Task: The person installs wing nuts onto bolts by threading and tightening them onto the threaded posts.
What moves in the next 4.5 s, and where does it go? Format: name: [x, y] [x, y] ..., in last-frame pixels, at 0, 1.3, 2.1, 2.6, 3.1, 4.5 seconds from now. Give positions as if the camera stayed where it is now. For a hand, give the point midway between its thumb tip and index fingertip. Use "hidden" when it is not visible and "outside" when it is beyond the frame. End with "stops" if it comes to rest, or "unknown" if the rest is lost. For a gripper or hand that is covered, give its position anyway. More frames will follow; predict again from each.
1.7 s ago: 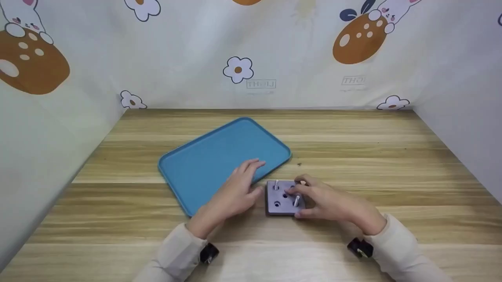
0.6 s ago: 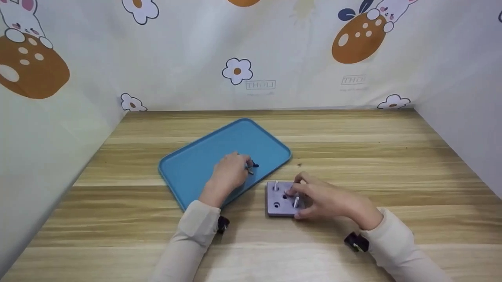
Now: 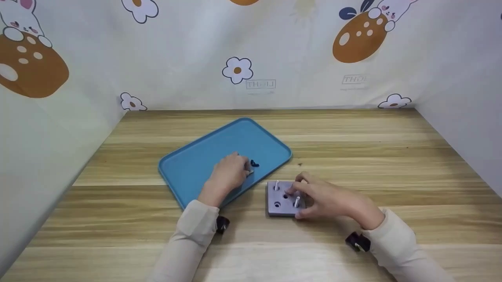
brass wing nut: [250, 172] [279, 179] [280, 179] [281, 179] [280, 179] [300, 168]
left hand: [246, 173] [275, 184] [276, 182] [277, 184] [276, 182] [296, 170]

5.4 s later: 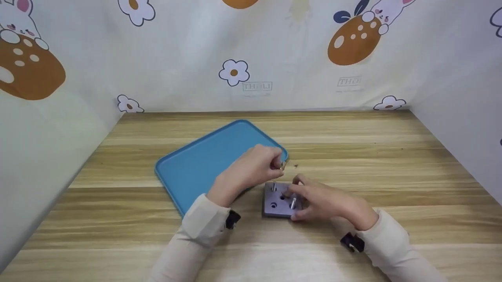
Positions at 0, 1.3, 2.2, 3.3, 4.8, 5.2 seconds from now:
brass wing nut: [282, 166] [277, 178] stops
left hand: [276, 173] [275, 183] [272, 185] [274, 184] stops

